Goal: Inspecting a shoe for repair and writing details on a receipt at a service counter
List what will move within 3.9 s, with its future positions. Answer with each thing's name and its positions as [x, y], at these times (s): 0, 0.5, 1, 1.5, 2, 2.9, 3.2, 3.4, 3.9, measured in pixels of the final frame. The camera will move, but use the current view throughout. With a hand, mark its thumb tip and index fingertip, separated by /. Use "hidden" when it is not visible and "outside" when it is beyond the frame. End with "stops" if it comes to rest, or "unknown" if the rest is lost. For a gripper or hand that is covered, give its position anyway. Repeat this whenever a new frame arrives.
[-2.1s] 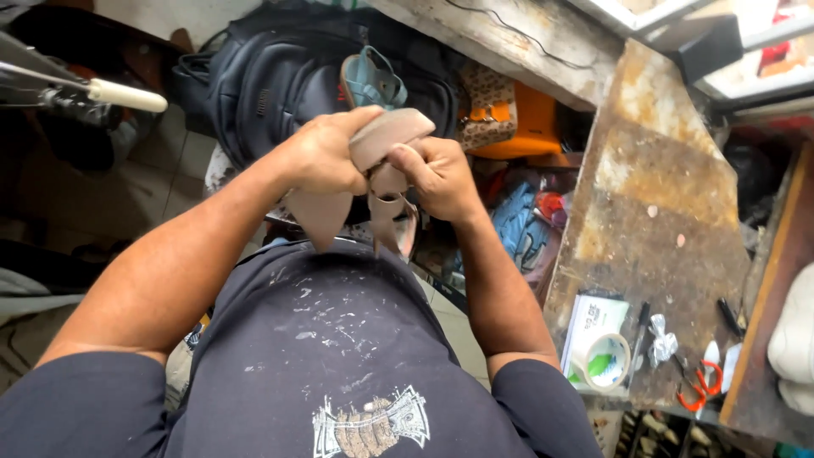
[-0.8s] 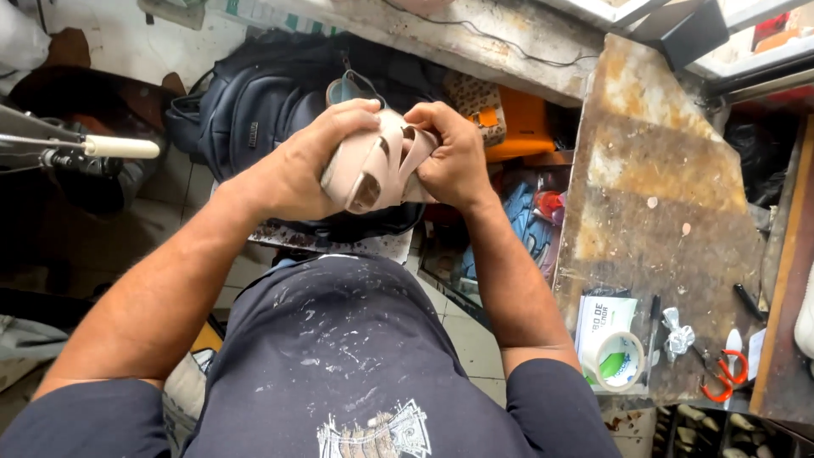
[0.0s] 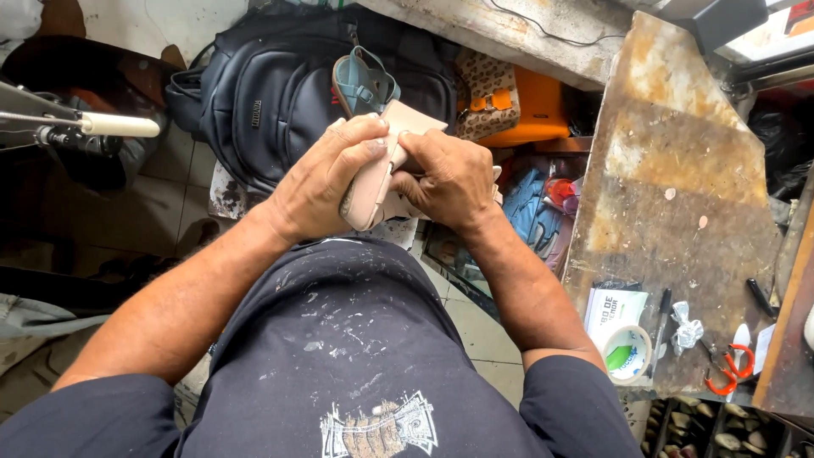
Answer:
pink wedge sandal with loose sole: [385, 163] [377, 170] [383, 175] [388, 187] [374, 162] [427, 157] [391, 173] [401, 167] [480, 79]
left hand: [384, 191]/[388, 142] [373, 188]/[389, 139] [377, 172]/[380, 135] [377, 203]/[387, 137] [375, 171]/[355, 108] [337, 103]/[304, 35] [356, 87]/[401, 87] [399, 132]/[395, 80] [501, 23]/[472, 29]
right hand: [381, 179]/[400, 136] [379, 184]/[389, 132] [387, 175]/[415, 170] [388, 195]/[387, 151] [374, 153]/[404, 150] [458, 95]/[457, 97] [415, 85]/[420, 93] [411, 106]/[439, 91] [467, 124]/[493, 87]

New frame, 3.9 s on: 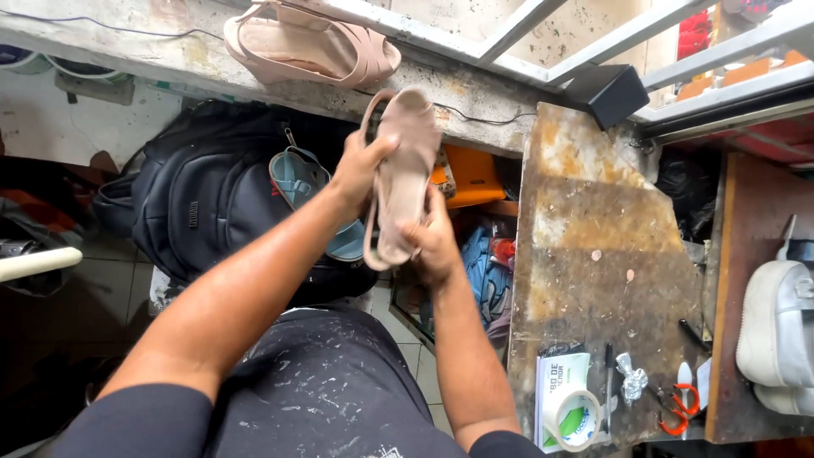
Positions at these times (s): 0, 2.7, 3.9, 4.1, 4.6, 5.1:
clear pen with black cap: [608, 385] [608, 385] [608, 385] [605, 373] [656, 363] outside
roll of masking tape: [575, 419] [575, 419] [575, 419] [575, 419] [615, 396] [651, 363]
right hand: [393, 221]/[417, 178] outside [612, 413]/[621, 406] [602, 402]/[606, 392] [652, 394]/[659, 382] outside

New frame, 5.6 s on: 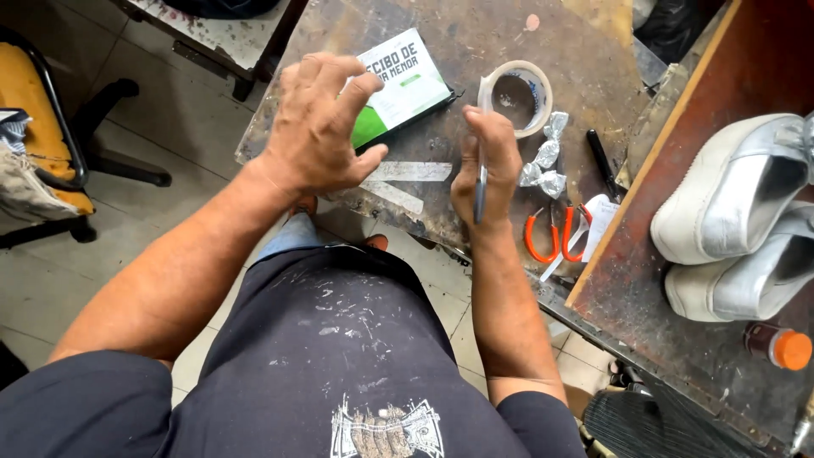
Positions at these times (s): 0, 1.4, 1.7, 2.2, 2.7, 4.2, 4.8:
green and white receipt book: [388, 89] [306, 60] [281, 112] [321, 121] [310, 96] [331, 116] [324, 119]
clear pen with black cap: [483, 159] [392, 125] [378, 134] [478, 138] [399, 144] [415, 194] [466, 160]
left hand: [377, 148]/[377, 81] [340, 137]/[294, 90] [285, 190]/[256, 122] [226, 202]/[221, 178] [321, 168]/[312, 136] [361, 193]/[353, 164] [344, 198]/[342, 149]
right hand: [471, 131]/[468, 115] [338, 100]/[362, 80] [296, 128]/[336, 97] [433, 91]/[438, 84] [356, 137]/[378, 115] [384, 158]/[383, 137] [417, 128]/[403, 116]

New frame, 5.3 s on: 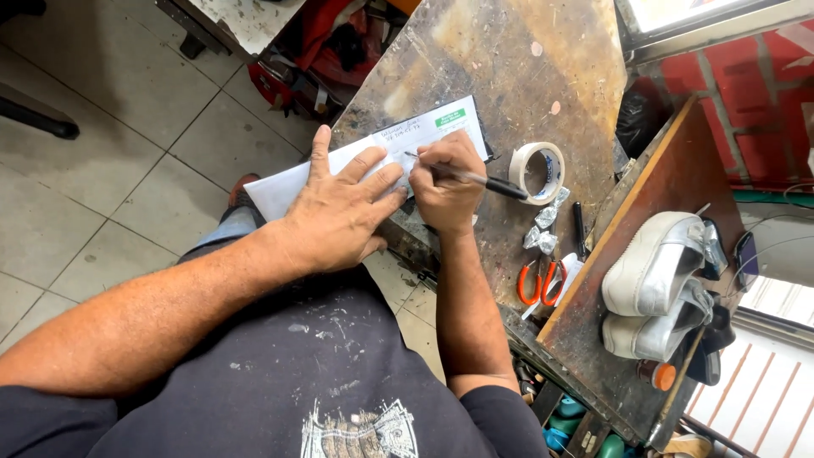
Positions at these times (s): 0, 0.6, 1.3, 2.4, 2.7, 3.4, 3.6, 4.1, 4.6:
green and white receipt book: [379, 159] [381, 154] [378, 160] [365, 175] [368, 157] [378, 160] [379, 160] [366, 172] [365, 173]
clear pen with black cap: [467, 176] [466, 183] [474, 201] [465, 185] [480, 204] [471, 182] stops
left hand: [384, 245]/[401, 194] [372, 245]/[402, 193] [358, 236]/[397, 196] [363, 255]/[397, 193] [368, 227]/[396, 196] [365, 224]/[399, 199] [366, 225]/[400, 201] [362, 241]/[397, 200] [369, 237]/[399, 202]
right hand: [418, 161]/[422, 163] [419, 164]/[425, 167] [435, 154]/[438, 165] [429, 165]/[430, 165] [435, 159]/[438, 168] [421, 159]/[427, 164] stops

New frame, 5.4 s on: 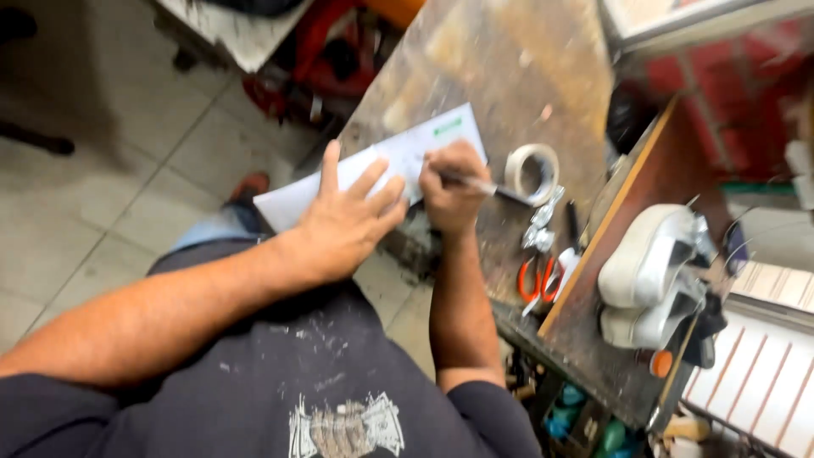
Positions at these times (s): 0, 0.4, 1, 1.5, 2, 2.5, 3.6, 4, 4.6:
clear pen with black cap: [481, 184] [470, 184] [473, 184] [475, 185] [476, 184] [478, 185] [478, 189] [502, 200] [468, 192]
left hand: [383, 219]/[405, 202] [367, 228]/[400, 204] stops
right hand: [426, 162]/[432, 167] [421, 163]/[428, 168] [423, 167]/[428, 172] [427, 164]/[431, 169] [429, 164]/[433, 168] [431, 164]/[434, 168] [433, 163]/[435, 168] [439, 170]/[448, 176] [419, 178]/[421, 181]

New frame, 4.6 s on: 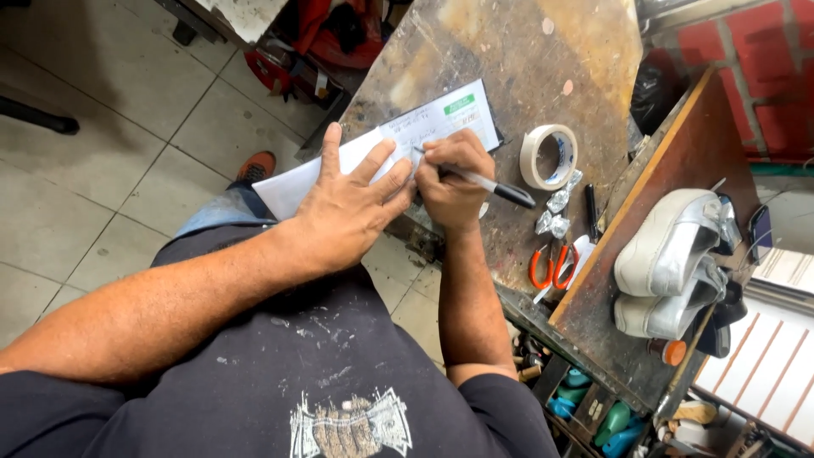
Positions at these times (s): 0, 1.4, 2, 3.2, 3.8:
clear pen with black cap: [477, 178] [483, 177] [481, 179] [498, 177] [488, 175]
right hand: [425, 163]/[427, 165] [432, 156]/[438, 162] [433, 160]/[437, 164] [446, 154]/[454, 158] [440, 155]/[443, 160]

